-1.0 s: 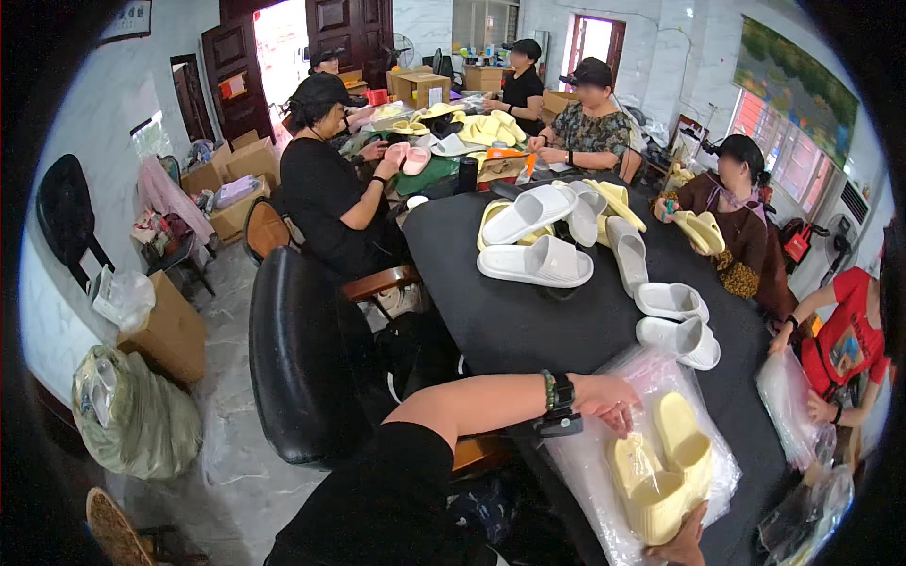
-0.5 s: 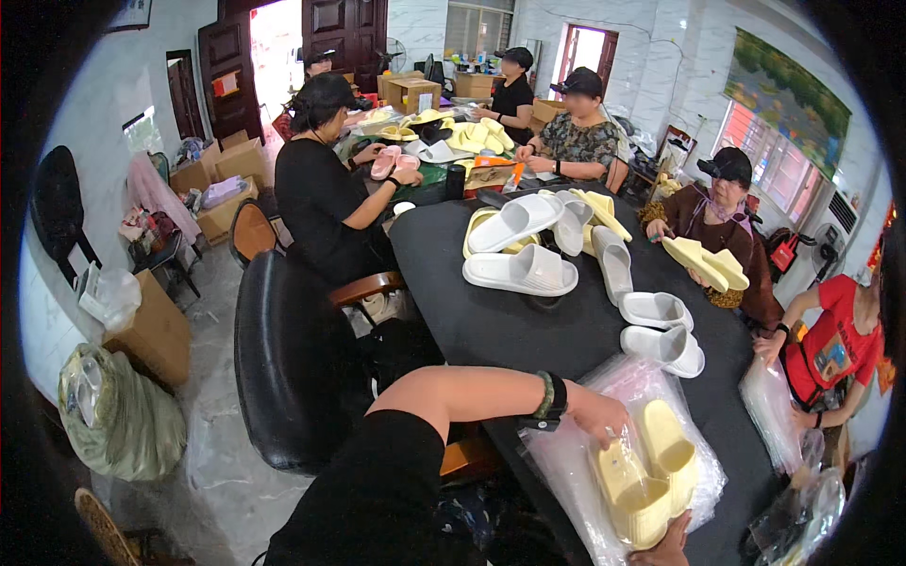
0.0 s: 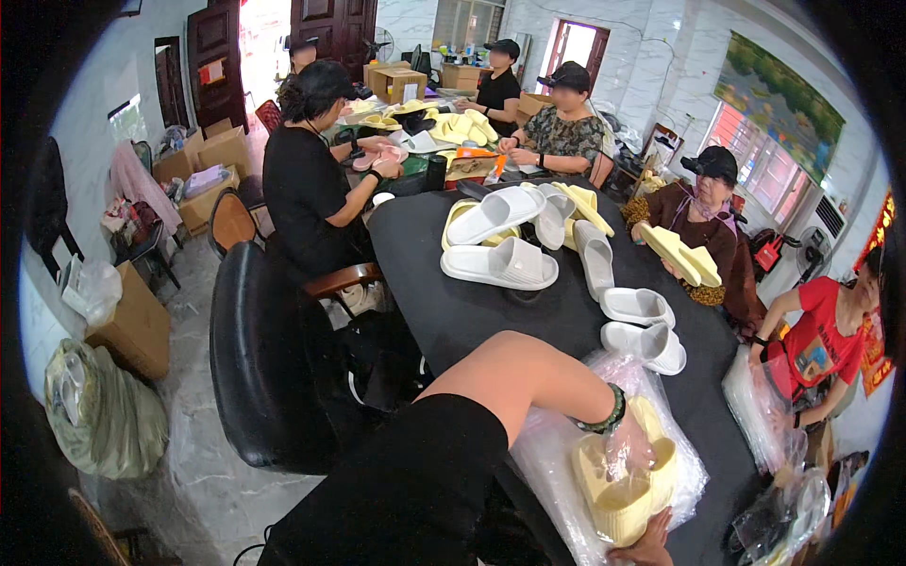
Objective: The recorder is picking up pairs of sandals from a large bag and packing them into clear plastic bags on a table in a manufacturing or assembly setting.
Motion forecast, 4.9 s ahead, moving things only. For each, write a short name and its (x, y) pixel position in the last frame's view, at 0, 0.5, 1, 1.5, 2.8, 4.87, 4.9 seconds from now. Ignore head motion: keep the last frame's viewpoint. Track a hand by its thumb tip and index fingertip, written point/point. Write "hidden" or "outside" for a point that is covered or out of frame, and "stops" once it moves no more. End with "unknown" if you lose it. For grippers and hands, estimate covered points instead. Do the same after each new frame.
pair of yellow slide sandals: (626, 477) (621, 470) (570, 395) (662, 333) (596, 445) (600, 418) (596, 413)
left hand: (609, 479)/(650, 470) (630, 476)/(637, 458) (583, 398)/(574, 382) (682, 338)/(676, 307) (612, 449)/(606, 433) (619, 423)/(611, 406) (613, 416)/(603, 401)
right hand: (608, 552)/(664, 506) (608, 551)/(662, 506) (613, 551)/(666, 510) (616, 549)/(666, 513) (645, 499)/(686, 474) (587, 541)/(644, 508) (587, 540)/(643, 505)

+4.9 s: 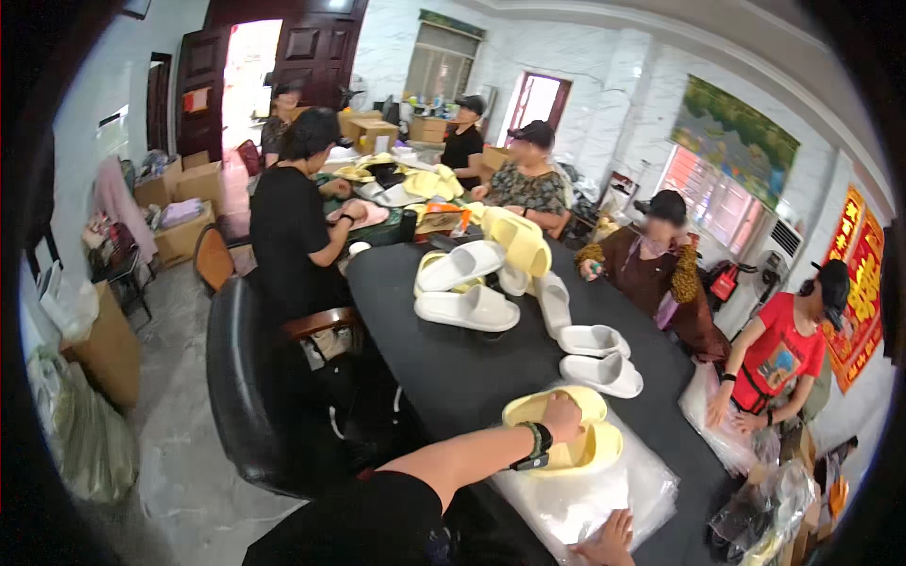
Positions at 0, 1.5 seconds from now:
pair of yellow slide sandals: (563, 432) (490, 283)
left hand: (580, 433)/(569, 421) (489, 280)/(489, 264)

